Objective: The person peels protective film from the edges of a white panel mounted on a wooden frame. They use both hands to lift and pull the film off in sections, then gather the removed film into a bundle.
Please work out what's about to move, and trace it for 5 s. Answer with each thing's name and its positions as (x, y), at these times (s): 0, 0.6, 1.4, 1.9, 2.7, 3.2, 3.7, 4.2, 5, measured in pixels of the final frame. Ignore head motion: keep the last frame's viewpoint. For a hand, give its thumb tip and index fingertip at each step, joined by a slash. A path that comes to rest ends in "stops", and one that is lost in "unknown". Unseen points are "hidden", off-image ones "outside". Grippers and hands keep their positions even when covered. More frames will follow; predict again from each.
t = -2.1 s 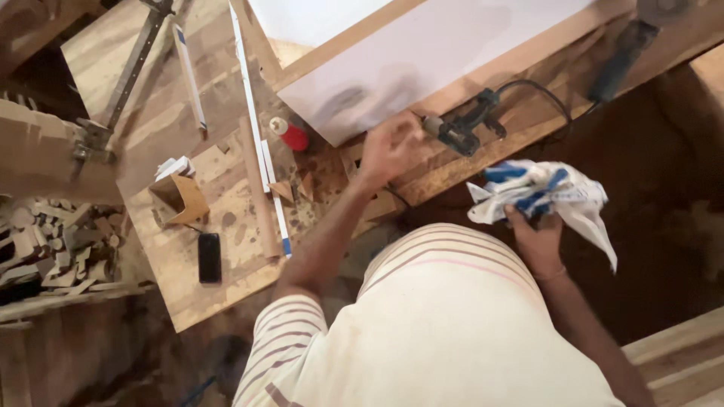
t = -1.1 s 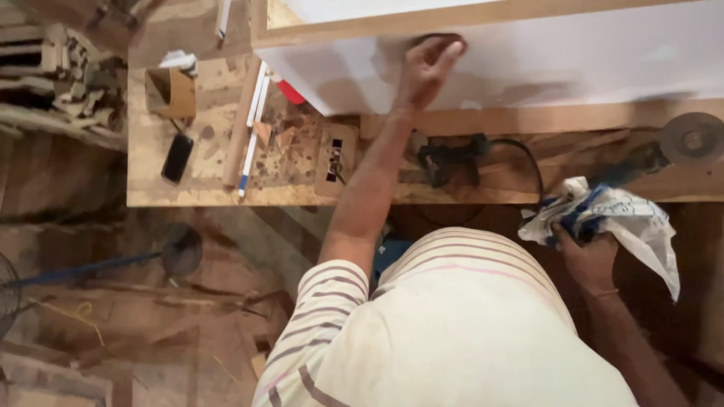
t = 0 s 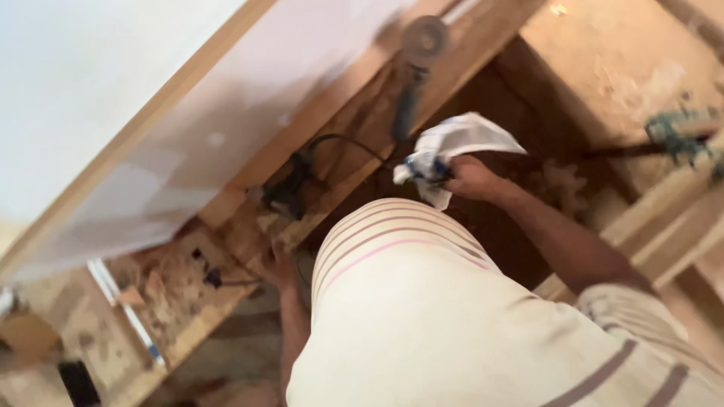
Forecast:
crumpled white and blue film bundle: (450, 153) (626, 39) (582, 63) (558, 76) stops
red glue bottle with white cap: (109, 246) (109, 246) (109, 246) (109, 246) (107, 229) (47, 298) stops
left hand: (278, 237)/(279, 239) (277, 274)/(282, 279) (217, 309)/(219, 308) (184, 305)/(184, 303) (139, 221)/(124, 213) (77, 278)/(64, 288) (72, 286)/(50, 302) outside outside
right hand: (449, 183)/(449, 173) (542, 91)/(557, 97) (345, 212)/(355, 212) (164, 169)/(177, 170) (121, 131)/(132, 138) (133, 138)/(141, 140) (81, 147)/(94, 150) (77, 151)/(92, 153) (90, 144)/(109, 147)

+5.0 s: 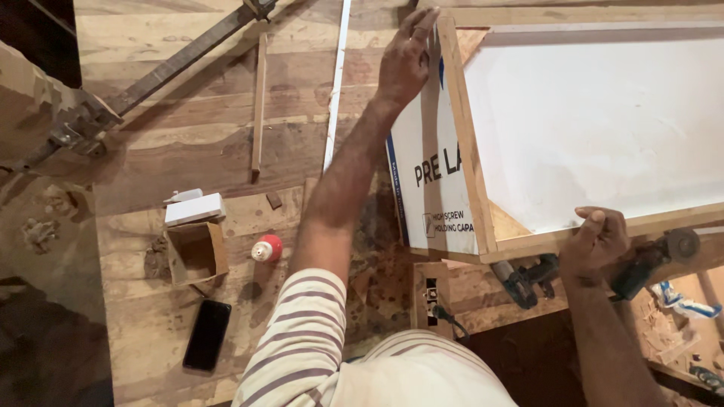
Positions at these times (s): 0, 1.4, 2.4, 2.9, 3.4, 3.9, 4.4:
left hand: (420, 48)/(435, 11) (434, 28)/(428, 26) (426, 38)/(431, 19) (433, 41)/(429, 34) (426, 51)/(422, 48) (428, 48)/(428, 21) (418, 60)/(419, 54)

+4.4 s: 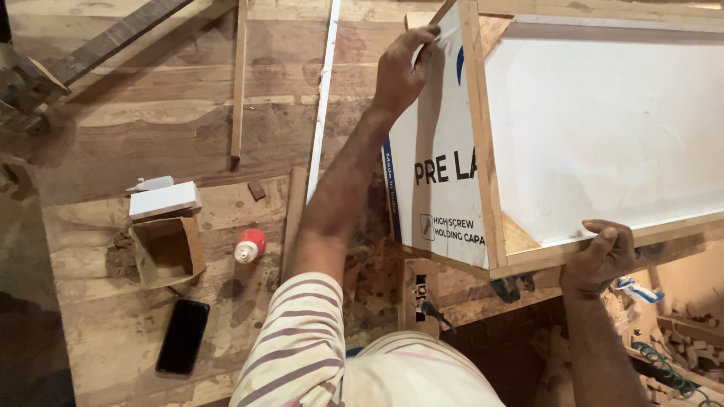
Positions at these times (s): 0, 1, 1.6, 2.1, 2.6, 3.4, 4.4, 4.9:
left hand: (428, 44)/(430, 37) (453, 30)/(451, 9) (436, 43)/(440, 36) (435, 44)/(446, 37) (417, 73)/(418, 73) (411, 40)/(416, 69) (440, 62)/(446, 22) (418, 86)/(420, 84)
right hand: (613, 227)/(590, 228) (614, 228)/(590, 229) (613, 226)/(590, 227) (611, 228)/(590, 227) (611, 226)/(590, 225) (589, 253)/(587, 249) (538, 231)/(546, 210) (541, 215)/(545, 213)

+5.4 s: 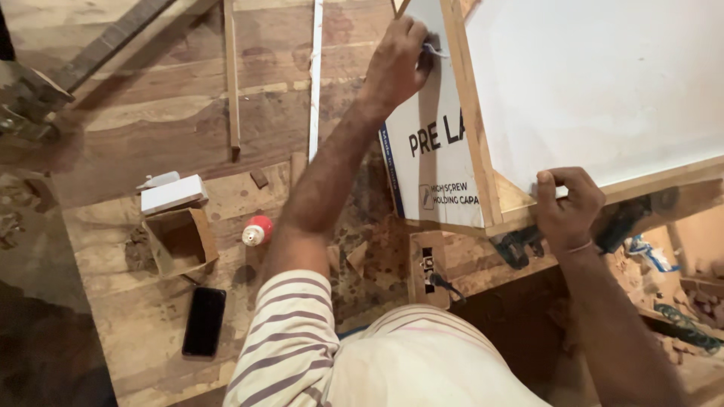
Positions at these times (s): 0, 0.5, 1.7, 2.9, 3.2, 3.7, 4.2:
printed PRE LAM protective film sheet: (429, 132) (428, 135) (429, 148) (432, 140) (431, 132) (428, 130) (441, 135)
left hand: (426, 55)/(426, 36) (418, 57)/(423, 51) (394, 129)/(392, 118) (437, 58)/(434, 76) (438, 41)/(432, 73) (395, 95)/(407, 100) (404, 70)/(422, 86)

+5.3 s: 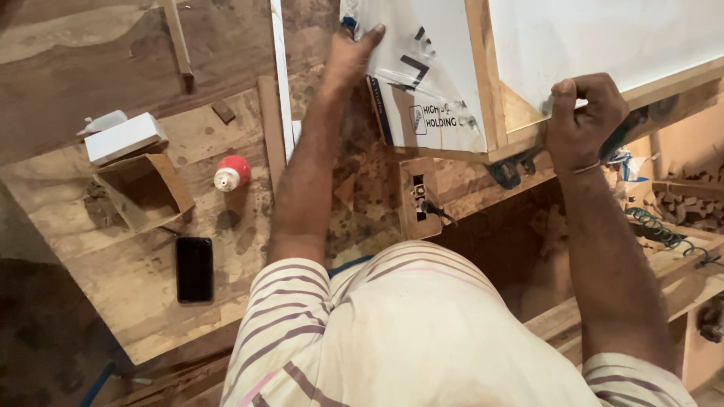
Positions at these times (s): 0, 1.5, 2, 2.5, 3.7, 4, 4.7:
printed PRE LAM protective film sheet: (409, 75) (386, 98) (375, 104) (362, 107) (358, 57) (364, 44) (376, 82)
right hand: (565, 82)/(565, 94) (392, 161)/(389, 152) (365, 173)/(360, 162) (354, 184)/(349, 170) (347, 104)/(352, 110) (341, 110)/(334, 112) (487, 149)/(491, 141)

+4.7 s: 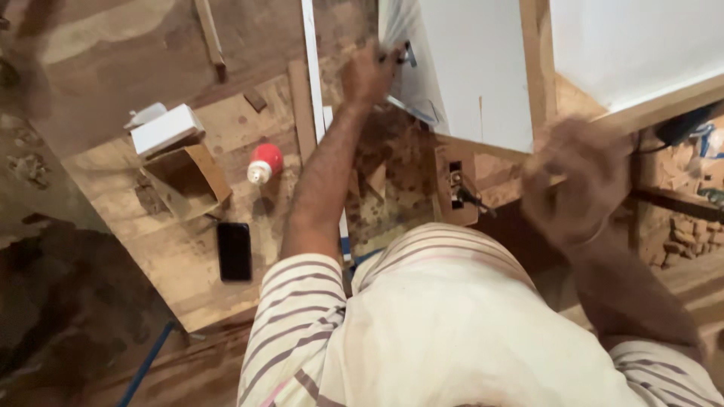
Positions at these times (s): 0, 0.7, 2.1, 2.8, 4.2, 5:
printed PRE LAM protective film sheet: (407, 62) (377, 79) (387, 146) (395, 172) (484, 231) (583, 263)
left hand: (402, 49)/(382, 55) (351, 64)/(328, 61) (378, 185)/(371, 192) (379, 223)/(373, 228) (416, 276)/(399, 267) (594, 274)/(595, 259)
right hand: (526, 154)/(531, 147) (591, 99)/(596, 109) (610, 98)/(595, 103) (606, 100)/(594, 102) (584, 139)/(624, 106) (558, 244)/(550, 226)

